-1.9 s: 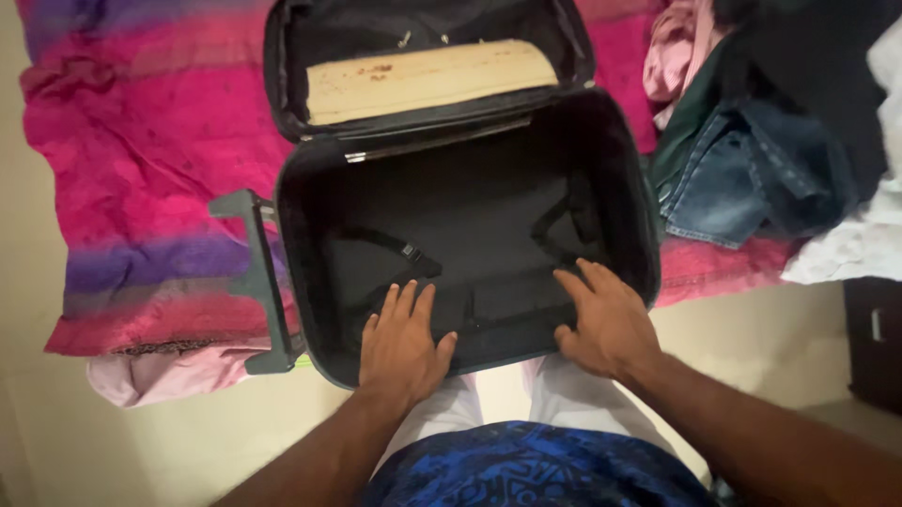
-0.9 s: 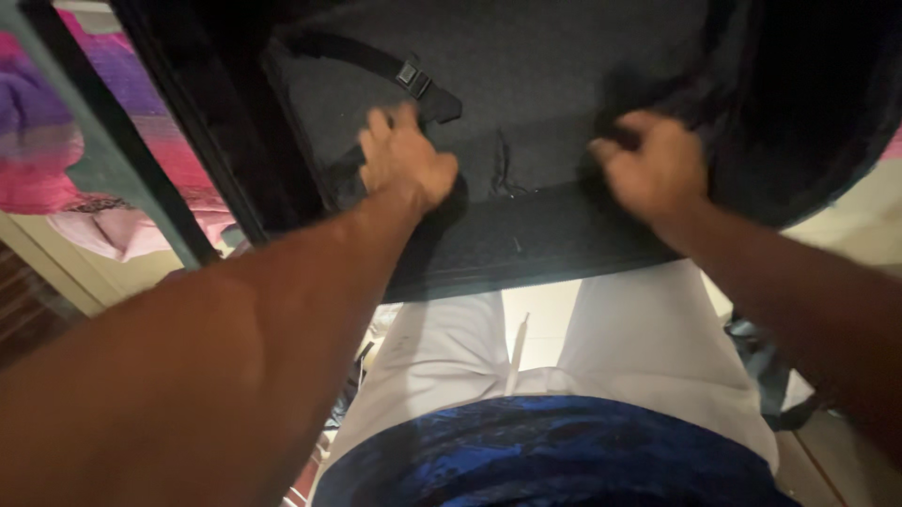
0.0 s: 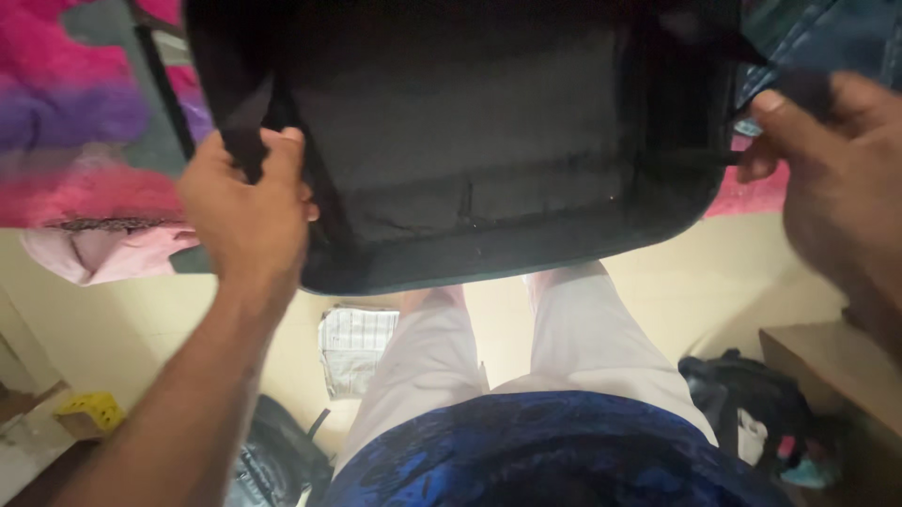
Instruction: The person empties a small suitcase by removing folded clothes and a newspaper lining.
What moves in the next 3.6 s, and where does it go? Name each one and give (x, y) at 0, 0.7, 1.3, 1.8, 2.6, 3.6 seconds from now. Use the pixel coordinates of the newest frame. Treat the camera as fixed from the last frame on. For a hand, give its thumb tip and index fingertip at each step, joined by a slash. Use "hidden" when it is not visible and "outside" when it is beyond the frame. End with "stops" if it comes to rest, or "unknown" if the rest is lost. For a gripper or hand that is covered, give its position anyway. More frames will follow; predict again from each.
small black suitcase: (465, 113) (461, 69) (261, 62) (212, 195) (288, 229) (376, 136)
left hand: (288, 125)/(283, 151) (142, 127)/(148, 140) (187, 264)/(167, 226) (101, 313)/(144, 348) (143, 319)/(168, 328) (325, 422)/(352, 407)
right hand: (768, 110)/(765, 123) (787, 79)/(796, 61) (170, 246)/(101, 190) (183, 67)/(197, 59) (154, 132)/(128, 77) (564, 274)/(580, 248)

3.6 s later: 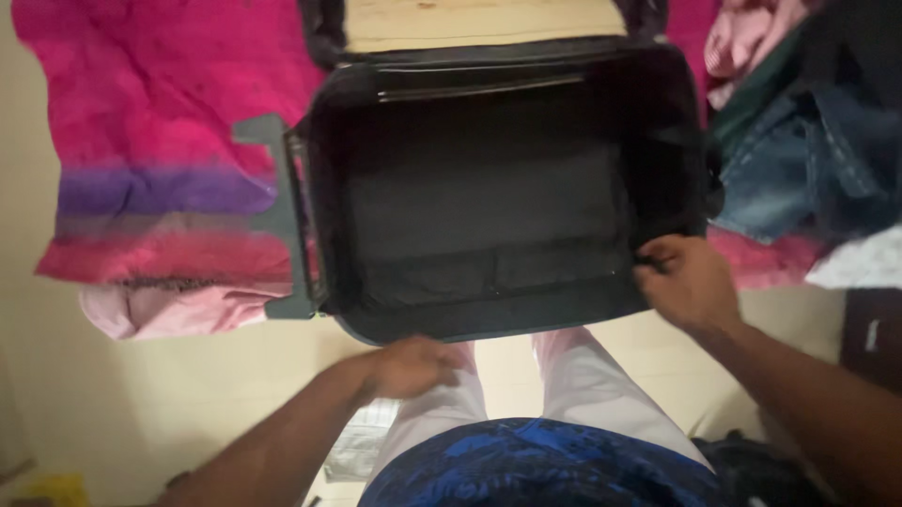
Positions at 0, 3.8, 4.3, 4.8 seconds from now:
small black suitcase: (500, 162) (539, 216) (622, 197) (527, 231)
right hand: (636, 266)/(646, 248) (723, 211)/(711, 215) (739, 221)/(718, 200) (652, 250)/(649, 239)

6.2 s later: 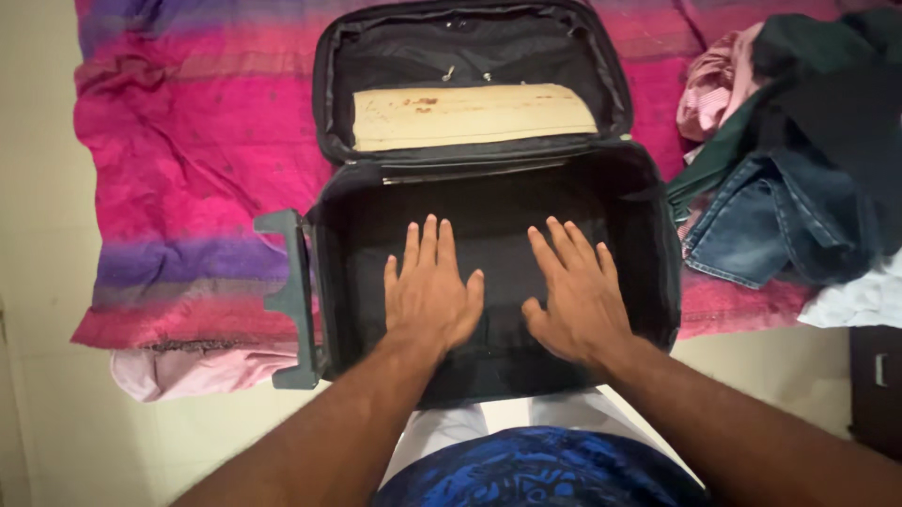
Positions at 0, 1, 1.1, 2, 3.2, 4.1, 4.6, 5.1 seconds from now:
small black suitcase: (486, 225) (494, 235) (491, 236) (461, 222) (458, 317) (438, 240) (409, 272) (405, 286)
left hand: (476, 276)/(439, 222) (388, 136)/(357, 115) (380, 134)/(353, 121) (252, 152)/(247, 151) (250, 184)/(265, 161) (226, 121)/(220, 113) (250, 112)/(249, 106) (409, 188)/(404, 134)
right hand: (531, 305)/(538, 228) (596, 147)/(616, 123) (597, 132)/(618, 114) (651, 110)/(658, 109) (714, 93)/(701, 104) (495, 207)/(482, 100) (417, 165)/(424, 170) (438, 164)/(450, 181)

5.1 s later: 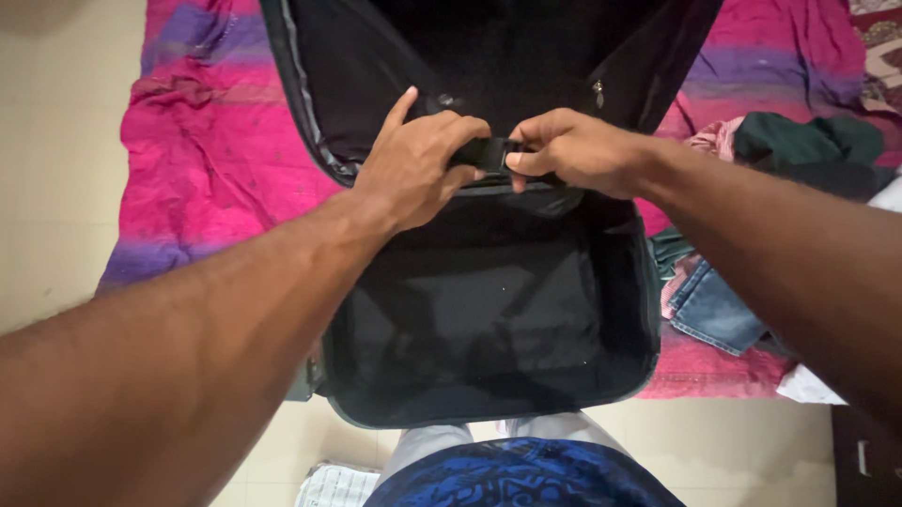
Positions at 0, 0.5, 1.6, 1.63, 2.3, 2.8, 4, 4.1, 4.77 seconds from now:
small black suitcase: (486, 232) (488, 232) (487, 239) (488, 239) (487, 229) (490, 224) (493, 245) (494, 247) (487, 280)
left hand: (477, 178)/(484, 132) (475, 213)/(487, 169) (462, 198)/(467, 175) (461, 197)/(467, 176) (431, 175)/(427, 152) (363, 142)/(354, 145) (367, 446)/(370, 416) (374, 439)/(379, 407) (351, 410)/(352, 409)
right hand: (505, 162)/(511, 180) (497, 188)/(496, 209) (497, 179)/(509, 201) (496, 172)/(510, 199) (546, 173)/(554, 196) (622, 168)/(634, 158) (588, 433)/(578, 372) (581, 427)/(576, 368) (540, 430)/(546, 420)

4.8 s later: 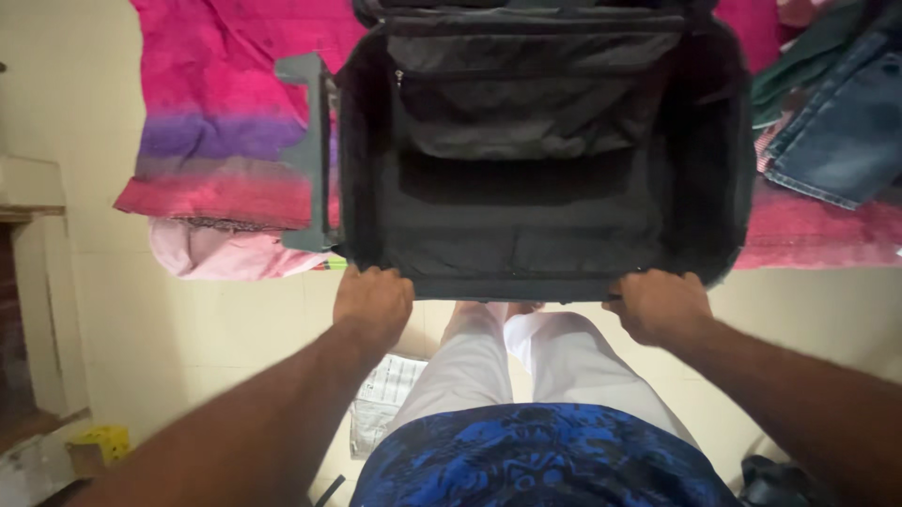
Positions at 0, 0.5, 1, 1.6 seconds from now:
small black suitcase: (536, 141) (541, 151) (552, 160) (534, 156)
left hand: (394, 299)/(395, 300) (439, 252)/(423, 227) (429, 131)/(371, 105) (384, 129)/(370, 88)
right hand: (609, 307)/(614, 298) (611, 240)/(616, 215) (649, 150)/(696, 112) (725, 119)/(727, 86)

